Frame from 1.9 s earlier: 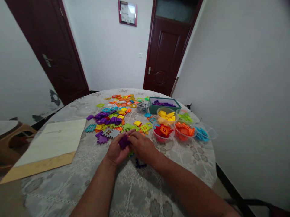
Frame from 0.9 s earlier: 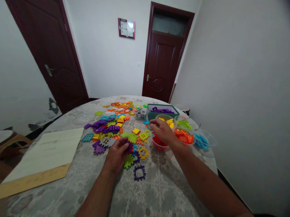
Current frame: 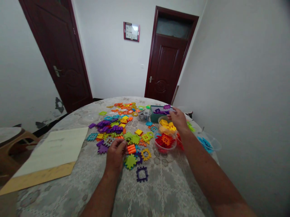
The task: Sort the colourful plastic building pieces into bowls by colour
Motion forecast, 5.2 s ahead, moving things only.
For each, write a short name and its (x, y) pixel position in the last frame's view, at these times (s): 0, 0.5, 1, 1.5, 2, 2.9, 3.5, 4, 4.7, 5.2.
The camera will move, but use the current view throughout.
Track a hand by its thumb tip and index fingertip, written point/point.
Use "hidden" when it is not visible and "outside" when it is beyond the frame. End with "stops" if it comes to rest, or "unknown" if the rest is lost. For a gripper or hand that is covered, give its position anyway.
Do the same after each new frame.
dark purple square frame piece: (142, 174) (142, 174) (145, 177) (144, 173) (137, 166) (139, 162) (139, 163) (137, 147) (135, 149) (131, 145)
yellow ring piece: (146, 154) (144, 156) (143, 157) (142, 157) (141, 156) (139, 156) (138, 156) (143, 146) (143, 145) (162, 126)
left hand: (128, 141)/(125, 142) (126, 144)/(126, 142) (143, 187)/(137, 150) (146, 187)/(138, 151) (143, 173)/(140, 155) (137, 166)/(139, 151) (132, 162)/(136, 151) (139, 149)/(140, 143) (139, 150)/(138, 147) (134, 144)/(133, 143)
right hand: (170, 111)/(169, 108) (145, 157)/(138, 150) (146, 156)/(142, 147) (145, 156)/(141, 151) (145, 155)/(141, 151) (142, 154)/(137, 153) (142, 154)/(139, 150) (145, 148)/(142, 144) (145, 146)/(144, 144) (165, 128)/(165, 126)

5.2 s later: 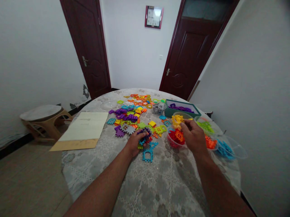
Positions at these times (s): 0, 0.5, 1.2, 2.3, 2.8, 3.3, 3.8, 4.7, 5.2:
dark purple square frame piece: (145, 134) (146, 136) (146, 135) (146, 136) (153, 138) hidden hidden hidden hidden
blue square frame piece: (143, 142) (144, 143) hidden hidden (144, 140) (145, 141) (143, 142) (150, 166) (147, 166)
left hand: (147, 133)/(145, 132) (149, 135)/(147, 134) (150, 135)/(148, 134) (151, 137)/(150, 135) (145, 129)/(149, 133) (147, 132)/(149, 131) (145, 129)/(150, 132) (140, 126)/(147, 130) (139, 125)/(147, 130)
right hand: (181, 123)/(180, 122) (179, 119)/(175, 116) (160, 122)/(159, 120) (153, 136)/(150, 132) (156, 136)/(154, 132) (174, 116)/(173, 113) (154, 132)/(150, 128) (179, 112)/(178, 107) (148, 167)/(143, 153)

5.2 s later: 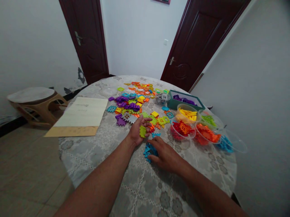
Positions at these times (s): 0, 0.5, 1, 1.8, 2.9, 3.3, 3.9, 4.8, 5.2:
lime green gear piece: (143, 131) hidden hidden hidden hidden hidden hidden (153, 133) (157, 135)
blue ring piece: (149, 149) (159, 142) (163, 134) (229, 138) hidden hidden hidden hidden hidden
blue square frame piece: (150, 156) (158, 143) (158, 133) (157, 130) (155, 129) (159, 130) (164, 135) (238, 136) hidden
blue triangle piece: (156, 136) (156, 136) (156, 136) (156, 136) (183, 149) (240, 134) hidden hidden hidden
left hand: (143, 115)/(151, 120) (159, 131)/(159, 129) (161, 131)/(157, 135) (160, 130)/(156, 131) (157, 127)/(155, 128) (160, 129)/(158, 133) (162, 137)/(161, 139) (153, 133)/(156, 125) (159, 132)/(156, 128)
right hand: (150, 156)/(146, 143) (160, 141)/(161, 140) (168, 133)/(165, 132) (234, 141)/(225, 136) (185, 150)/(179, 146) (242, 137)/(239, 133) (169, 140)/(166, 134) (244, 138)/(240, 135) (240, 139)/(240, 140)

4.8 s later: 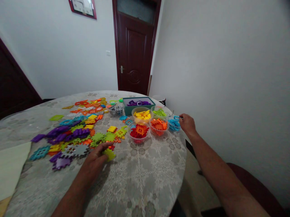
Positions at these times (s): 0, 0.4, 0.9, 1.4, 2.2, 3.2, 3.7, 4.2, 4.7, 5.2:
lime green gear piece: (110, 154) (115, 154) (119, 159) (142, 131) hidden hidden hidden hidden hidden hidden
grey gear piece: (81, 150) (81, 150) (81, 150) (81, 150) (81, 150) (81, 150) (86, 162) (91, 175) (97, 190) (102, 171)
grey square lattice piece: (69, 150) (69, 150) (69, 150) (69, 150) (68, 157) hidden hidden hidden hidden hidden
left hand: (108, 156)/(112, 144) (115, 151)/(114, 147) (116, 152)/(113, 155) (114, 150)/(111, 152) (70, 154)/(64, 147) (76, 135)/(66, 135) (93, 145)/(81, 143) (111, 144)/(105, 141) (105, 194)/(89, 170) (108, 178)/(93, 156)
right hand: (181, 118)/(179, 117) (178, 121)/(179, 121) (129, 159)/(126, 154) (147, 130)/(144, 129) (112, 169)/(104, 167) (117, 164)/(108, 162) (116, 163)/(108, 158) (117, 161)/(111, 154) (120, 156)/(116, 153) (118, 160)/(118, 157)

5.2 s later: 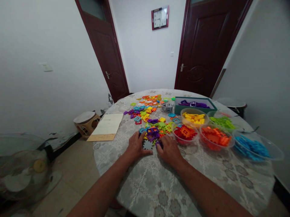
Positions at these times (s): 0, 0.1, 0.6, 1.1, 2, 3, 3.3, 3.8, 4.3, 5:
grey gear piece: (148, 145) (148, 142) (150, 135) hidden hidden hidden hidden hidden (139, 135) (142, 139)
yellow ridged piece: hidden hidden hidden hidden hidden hidden (156, 141) (155, 141) (152, 140) (185, 118)
yellow ridged piece: hidden hidden hidden hidden (157, 132) (157, 132) (154, 130) (150, 127) (146, 123) (153, 125)
lime green gear piece: hidden hidden hidden (155, 143) (153, 151) (155, 152) (154, 149) (148, 142) (142, 136) (146, 140)
left hand: (151, 153)/(145, 132) (151, 149)/(147, 130) (154, 137)/(149, 124) (158, 133)/(154, 128) (159, 137)/(157, 129) (156, 135)/(159, 133) (153, 133)/(155, 131) unknown
right hand: (159, 144)/(159, 142) (158, 146)/(159, 143) (158, 143)/(158, 141) (159, 143)/(159, 139) (160, 143)/(159, 139) (160, 143)/(159, 140) (160, 143)/(158, 140) (157, 143)/(156, 139) (155, 144)/(153, 139) (184, 117)/(183, 113)

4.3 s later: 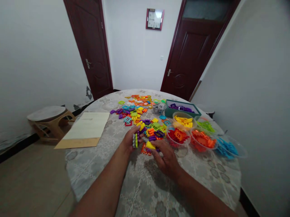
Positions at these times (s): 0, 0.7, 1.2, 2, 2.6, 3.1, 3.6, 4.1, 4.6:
grey gear piece: (134, 140) (140, 145) (141, 151) (139, 148) (139, 143) (141, 140) (146, 135) (148, 134) (148, 133)
yellow ridged piece: (150, 146) (182, 122) hidden hidden hidden hidden hidden hidden hidden
yellow ridged piece: (141, 126) (149, 129) (156, 136) hidden hidden hidden hidden hidden hidden
lime green gear piece: (136, 140) (142, 145) (143, 153) (142, 149) (141, 143) (144, 139) (151, 138) (182, 127) (210, 118)
purple ridged piece: (140, 136) (146, 137) (148, 137) (152, 138) (166, 137) hidden hidden hidden hidden
left hand: (142, 127)/(143, 127) (149, 130)/(148, 131) (155, 135)/(156, 135) (152, 133)/(155, 135) (147, 129)/(150, 131) (138, 124)/(143, 130) (145, 126)/(146, 130) (149, 130)/(148, 126) (149, 135)/(147, 125)
right hand: (154, 151)/(151, 144) (181, 121)/(179, 117) (159, 135)/(157, 134) (160, 140)/(155, 134) (168, 135)/(167, 136) (166, 128)/(164, 125) (150, 137)/(152, 140) (158, 133)/(158, 137) (210, 119)/(212, 114)

